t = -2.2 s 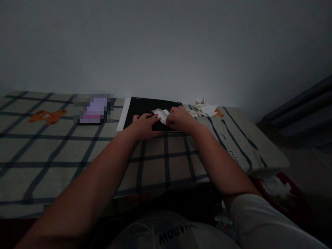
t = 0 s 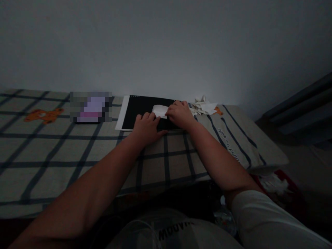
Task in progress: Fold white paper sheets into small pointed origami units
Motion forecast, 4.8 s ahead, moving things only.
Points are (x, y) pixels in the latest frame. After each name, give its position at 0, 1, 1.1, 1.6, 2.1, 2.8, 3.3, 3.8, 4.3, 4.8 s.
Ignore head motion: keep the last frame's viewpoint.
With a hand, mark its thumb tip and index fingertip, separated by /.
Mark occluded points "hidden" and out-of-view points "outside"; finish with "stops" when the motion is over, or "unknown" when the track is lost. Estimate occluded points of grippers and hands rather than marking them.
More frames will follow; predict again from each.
left hand: (167, 131)/(161, 119) (169, 131)/(161, 120) (169, 131)/(161, 119) (169, 131)/(162, 119) (169, 130)/(161, 119) (174, 132)/(162, 120) (173, 132)/(164, 121) (171, 132)/(164, 119) stops
right hand: (170, 115)/(167, 116) (168, 117)/(167, 119) (168, 118)/(167, 119) (169, 118)/(168, 120) (170, 119)/(169, 121) (171, 123)/(171, 125) (172, 121)/(171, 122) (165, 121)/(161, 120) (167, 121)/(164, 122) (166, 120)/(165, 123)

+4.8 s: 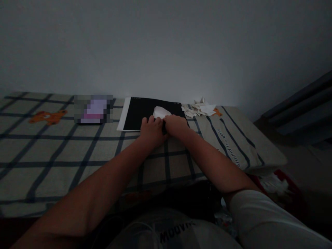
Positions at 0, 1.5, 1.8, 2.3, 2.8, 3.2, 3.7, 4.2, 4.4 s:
small folded white paper: (161, 113) (159, 118) (159, 118) (159, 117) (159, 116) (160, 118) stops
left hand: (170, 133)/(165, 123) (158, 125)/(158, 120) (157, 126)/(159, 119) (159, 124)/(161, 124) (160, 122)/(161, 122) (159, 124)/(160, 124) (159, 125)/(161, 118) (156, 124)/(154, 124) (156, 123)/(154, 123)
right hand: (167, 122)/(166, 124) (162, 120)/(156, 115) (161, 120)/(156, 113) (161, 118)/(155, 113) (162, 117)/(155, 113) (161, 117)/(154, 113) (160, 121)/(154, 112) (159, 123)/(154, 114) (159, 123)/(153, 115)

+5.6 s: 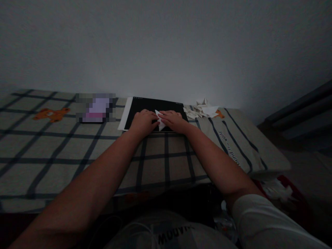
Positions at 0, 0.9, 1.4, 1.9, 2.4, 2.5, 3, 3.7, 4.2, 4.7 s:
small folded white paper: (160, 120) (160, 121) (161, 121) (162, 122) (162, 121) (163, 120) (165, 119) (158, 116) (155, 113) (155, 114)
right hand: (162, 120)/(157, 115) (162, 123)/(158, 117) (162, 124)/(159, 117) (160, 126)/(158, 118) (161, 127)/(159, 117) (161, 125)/(161, 116) (166, 116)/(168, 116) (166, 118)/(166, 119) (163, 122)/(161, 124) (163, 122)/(161, 124)

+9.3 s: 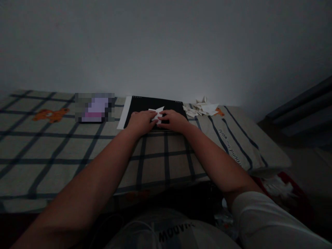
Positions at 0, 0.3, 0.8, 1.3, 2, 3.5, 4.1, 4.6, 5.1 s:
right hand: (158, 126)/(157, 121) (159, 126)/(157, 121) (164, 120)/(161, 121) (164, 122)/(161, 122) (165, 118)/(162, 120) (159, 124)/(155, 115) (162, 121)/(158, 120) stops

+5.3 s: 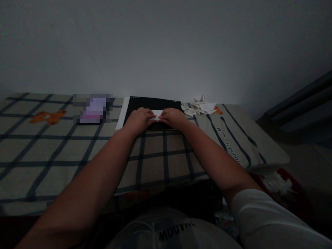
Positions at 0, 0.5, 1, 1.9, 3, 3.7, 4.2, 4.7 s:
right hand: (160, 119)/(161, 120) (159, 120)/(161, 121) (159, 118)/(160, 118) (167, 121)/(167, 121) (165, 124)/(160, 121) (159, 124)/(158, 129) (158, 120)/(153, 120) (156, 118)/(153, 117)

